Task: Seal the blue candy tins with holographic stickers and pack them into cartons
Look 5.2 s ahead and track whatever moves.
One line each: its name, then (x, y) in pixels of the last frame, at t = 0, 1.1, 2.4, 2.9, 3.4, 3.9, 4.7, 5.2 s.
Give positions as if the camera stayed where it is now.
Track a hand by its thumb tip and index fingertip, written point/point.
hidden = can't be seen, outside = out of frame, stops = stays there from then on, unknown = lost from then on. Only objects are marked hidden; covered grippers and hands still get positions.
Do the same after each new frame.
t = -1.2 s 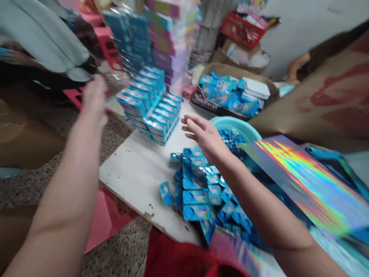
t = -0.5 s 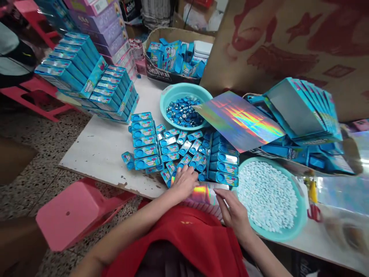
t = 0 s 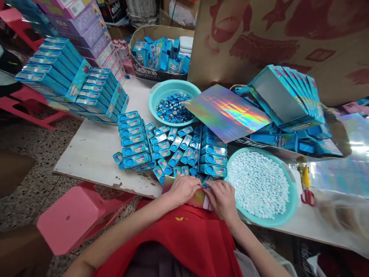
holographic sticker sheet cut into strips: (195, 195) (185, 193) (187, 186) (194, 190) stops
holographic sticker strip: (204, 185) (179, 173) (137, 161) stops
holographic sticker strip: hidden hidden hidden hidden hidden (190, 185) (125, 155) (133, 153)
left hand: (200, 185)/(199, 187) (172, 177)/(173, 182) (156, 185)/(158, 181) (190, 178)/(189, 179) (189, 175)/(189, 181) (185, 185)/(187, 186) (115, 155)/(116, 154) (123, 158)/(128, 152)
right hand: (207, 188)/(204, 183) (180, 170)/(183, 172) (164, 183)/(164, 183) (199, 186)/(197, 177) (198, 190)/(192, 183) (190, 179)/(193, 182) (130, 150)/(135, 151) (131, 148)/(145, 142)

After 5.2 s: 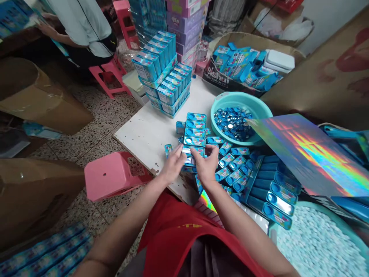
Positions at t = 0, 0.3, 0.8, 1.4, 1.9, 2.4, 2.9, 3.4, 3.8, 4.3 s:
holographic sticker sheet cut into strips: (228, 212) (228, 212) (230, 214) (229, 216) (233, 216) (222, 213) (222, 213) (222, 213) (232, 220) (230, 216)
holographic sticker strip: hidden hidden hidden hidden (237, 217) (224, 185) (190, 141) (192, 142) stops
left hand: (184, 154)/(185, 149) (190, 176)/(189, 170) (229, 198)/(228, 197) (229, 196)/(227, 199) (232, 192)/(228, 195) (220, 186)/(219, 190) (186, 140)/(184, 137) unknown
right hand: (196, 148)/(207, 147) (210, 174)/(212, 171) (238, 211)/(241, 201) (232, 212)/(233, 198) (245, 220)/(242, 221) (235, 183)/(234, 187) (197, 139)/(198, 141) (198, 138)/(207, 138) (235, 203)/(233, 201) (228, 208)/(228, 194)

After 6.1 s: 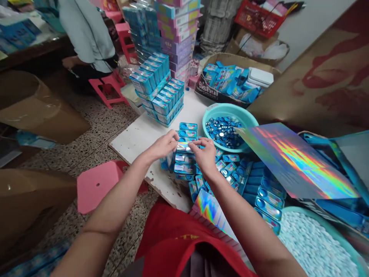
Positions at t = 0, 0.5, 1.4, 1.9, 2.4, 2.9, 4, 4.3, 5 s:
holographic sticker strip: hidden hidden hidden (219, 209) (208, 178) (184, 131) (189, 133) stops
left hand: (178, 145)/(179, 143) (175, 142)/(176, 139) (214, 194)/(210, 195) (216, 192)/(212, 195) (203, 178)/(204, 180) (177, 132)/(178, 130) (209, 191)/(207, 193) stops

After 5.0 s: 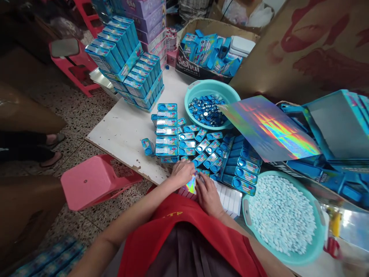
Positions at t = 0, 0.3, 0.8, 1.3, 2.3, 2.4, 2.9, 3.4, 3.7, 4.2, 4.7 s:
left hand: (193, 169)/(193, 172) (194, 169)/(192, 172) (196, 171)/(194, 176) (196, 171)/(196, 176) (197, 175)/(195, 182) (197, 175)/(195, 181) (197, 174)/(195, 180) (196, 175)/(196, 179) (196, 174)/(197, 179) (196, 173)/(196, 179) (197, 165)/(201, 167)
right hand: (198, 187)/(194, 178) (197, 184)/(196, 174) (197, 184)/(199, 171) (199, 186)/(198, 174) (202, 176)/(201, 176) (203, 178)/(201, 176) (204, 190)/(198, 177) (201, 189)/(199, 178) (201, 189)/(196, 178) (200, 183)/(196, 183) (211, 176)/(213, 172)

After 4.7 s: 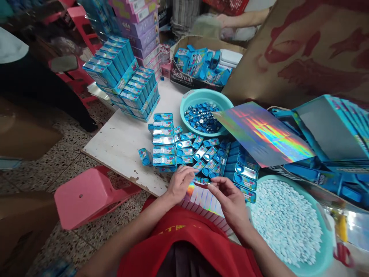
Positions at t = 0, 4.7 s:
left hand: (196, 174)/(200, 175) (221, 161)/(213, 150)

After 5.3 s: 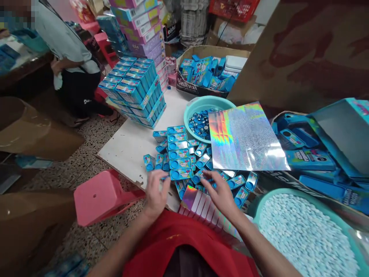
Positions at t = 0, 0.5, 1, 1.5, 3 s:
holographic sticker sheet cut into strips: (209, 212) (215, 215) (215, 216) (215, 217) (205, 214)
holographic sticker strip: hidden hidden hidden (190, 195) (176, 176)
left hand: (170, 177)/(169, 172) (189, 190)/(192, 192) (189, 189)/(191, 192) (189, 188)/(192, 191) (169, 177)/(168, 172)
right hand: (199, 178)/(199, 170) (199, 195)/(198, 197) (198, 205)/(190, 193) (194, 204)/(189, 193) (183, 171)/(194, 167)

